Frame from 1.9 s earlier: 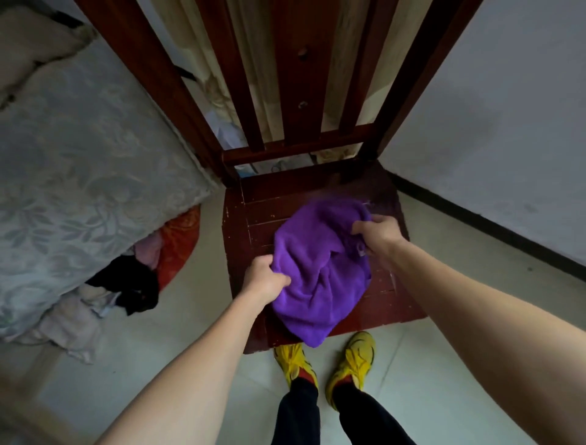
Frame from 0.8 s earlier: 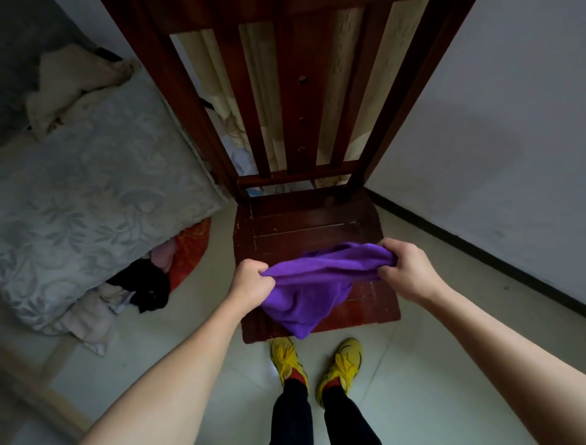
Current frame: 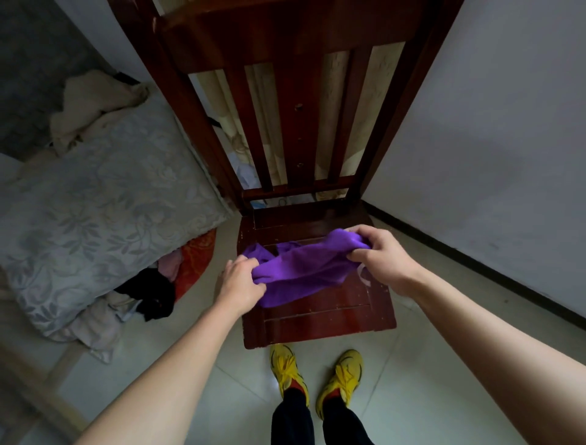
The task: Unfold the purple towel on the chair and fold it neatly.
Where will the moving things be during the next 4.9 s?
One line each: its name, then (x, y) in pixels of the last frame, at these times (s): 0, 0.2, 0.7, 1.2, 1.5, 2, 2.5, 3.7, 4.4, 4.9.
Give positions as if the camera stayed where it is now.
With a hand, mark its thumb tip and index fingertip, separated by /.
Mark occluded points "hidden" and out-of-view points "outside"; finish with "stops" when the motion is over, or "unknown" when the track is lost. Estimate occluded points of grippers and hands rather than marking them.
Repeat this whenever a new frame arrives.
purple towel: (305, 268) (306, 266) (321, 270) (307, 282) (307, 265) (312, 225) (318, 295) (305, 281) (303, 275) (302, 295)
left hand: (262, 282)/(258, 280) (260, 273)/(251, 281) (280, 265)/(268, 262) (301, 256)/(295, 260) (246, 226)/(241, 233) (264, 217)/(254, 205) (246, 337)/(254, 319) (300, 249)/(295, 247) (262, 331)/(259, 323) (258, 324)/(242, 330)
right hand: (350, 257)/(339, 241) (356, 245)/(358, 223) (356, 244)/(357, 242) (354, 308)/(365, 282) (364, 276)/(372, 270) (407, 144)/(400, 151) (390, 260)/(408, 273) (339, 279)/(334, 268) (327, 247)/(336, 236) (355, 321)/(350, 311)

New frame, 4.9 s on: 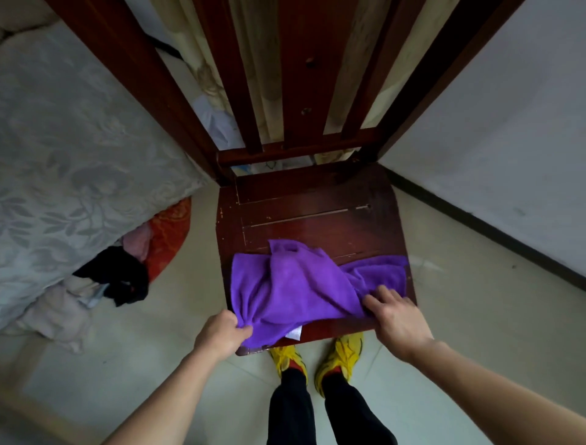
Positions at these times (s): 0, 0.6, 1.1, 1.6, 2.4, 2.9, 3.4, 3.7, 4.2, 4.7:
purple towel: (307, 289) (309, 280) (319, 271) (311, 242) (320, 233) (320, 233) (332, 261) (324, 268) (322, 272) (325, 305)
left hand: (252, 328)/(232, 338) (249, 260)/(254, 248) (250, 254)/(246, 256) (225, 174)/(221, 183) (252, 240)/(243, 242) (277, 272)/(272, 278) (248, 352)/(249, 336) (254, 369)/(256, 356) (261, 351)/(262, 350) (236, 401)/(236, 392)
right hand: (375, 321)/(367, 308) (351, 258)/(352, 248) (366, 222)/(372, 232) (382, 180)/(383, 177) (392, 245)/(394, 243) (377, 317)/(387, 313) (433, 295)/(441, 293) (417, 287)/(417, 283) (348, 347)/(352, 338) (390, 359)/(399, 375)

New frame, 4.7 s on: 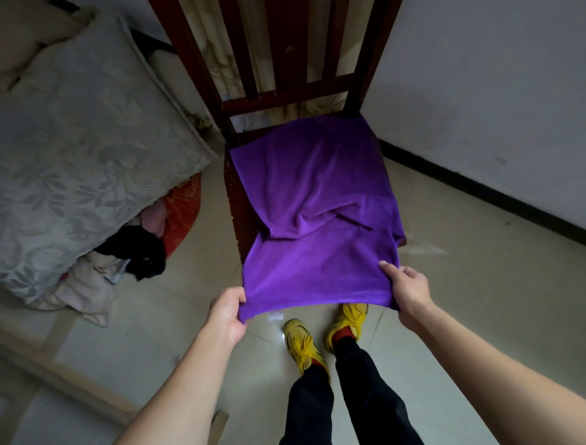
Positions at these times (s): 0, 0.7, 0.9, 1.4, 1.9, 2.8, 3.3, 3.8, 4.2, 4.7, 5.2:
purple towel: (319, 218) (348, 274) (357, 292) (349, 239) (321, 196) (314, 196) (314, 187) (311, 186) (309, 190) (308, 167) (300, 69)
left hand: (246, 304)/(247, 295) (267, 375)/(262, 373) (275, 407)/(270, 401) (246, 354)/(241, 314) (235, 202)/(230, 225) (240, 147)/(239, 156) (238, 148)/(236, 147) (241, 150)/(237, 153) (236, 151)/(233, 150) (221, 134)/(216, 144) (188, 54)/(176, 72)
right hand: (379, 262)/(387, 273) (454, 325)/(451, 325) (479, 356)/(463, 340) (499, 303)/(469, 263) (402, 168)/(401, 180) (351, 117)/(348, 119) (349, 117)/(349, 115) (346, 108)/(343, 109) (329, 106)/(326, 109) (375, 81)/(372, 83) outside

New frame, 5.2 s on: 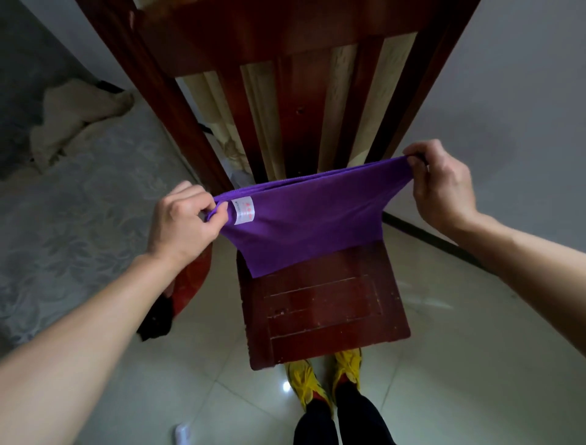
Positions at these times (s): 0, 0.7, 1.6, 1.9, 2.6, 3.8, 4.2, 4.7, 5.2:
purple towel: (309, 216) (311, 195) (318, 278) (318, 283) (319, 288) (314, 279) (312, 282) (305, 256) (304, 252)
left hand: (218, 202)/(207, 217) (200, 169)/(196, 160) (256, 375)/(256, 362) (264, 362)/(266, 353) (247, 237)/(243, 238) (273, 358)/(267, 362) (255, 347)/(255, 350) (234, 242)/(241, 242) (285, 264)/(275, 243)
right hand: (417, 156)/(412, 150) (429, 124)/(418, 120) (403, 326)/(410, 319) (388, 333)/(386, 324) (367, 219)/(370, 218) (382, 337)/(396, 338) (387, 314)/(393, 315) (358, 217)/(359, 216) (338, 240)/(335, 218)

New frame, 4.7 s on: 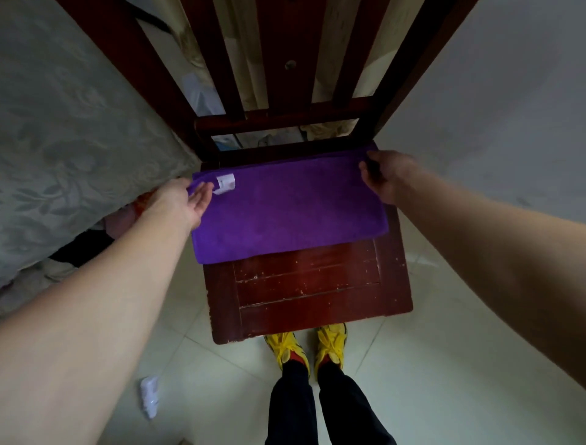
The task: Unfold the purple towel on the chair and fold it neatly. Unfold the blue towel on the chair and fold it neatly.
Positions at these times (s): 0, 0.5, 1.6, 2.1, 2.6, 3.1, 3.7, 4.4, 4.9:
purple towel: (289, 206) (289, 201) (303, 257) (296, 264) (282, 218) (279, 218) (290, 243) (290, 255) (290, 255)
left hand: (190, 181)/(199, 182) (263, 216)/(250, 186) (310, 323)/(304, 332) (269, 326)/(268, 324) (221, 202)/(233, 211) (262, 216)/(246, 186) (265, 267)/(256, 237) (401, 397)/(388, 367) outside
right hand: (366, 156)/(367, 155) (336, 188)/(333, 157) (354, 307)/(362, 310) (365, 290)/(351, 288) (311, 181)/(314, 179) (300, 217)/(297, 186) (326, 261)/(330, 232) (541, 420)/(532, 383) outside

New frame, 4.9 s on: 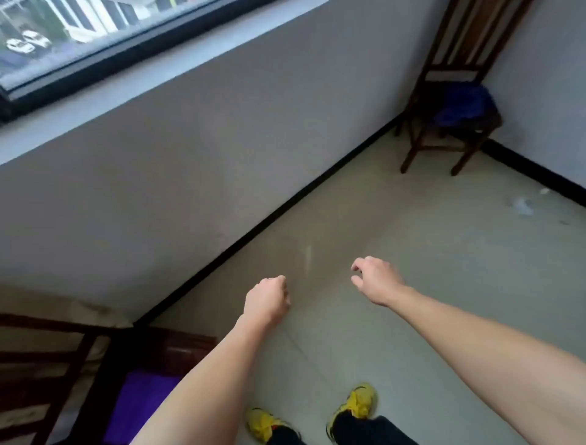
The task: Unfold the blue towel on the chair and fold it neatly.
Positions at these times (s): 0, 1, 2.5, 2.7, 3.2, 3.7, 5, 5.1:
left hand: (281, 292)/(280, 292) (562, 105)/(554, 110) (461, 85)/(460, 89) (455, 85)/(448, 92) (451, 81)/(450, 82) (449, 87)/(447, 91) unknown
right hand: (353, 274)/(352, 268) outside (499, 80)/(497, 85) (485, 88)/(490, 85) (488, 91)/(494, 88) (474, 96)/(475, 106) (495, 87)/(498, 86) (494, 87)/(493, 89)

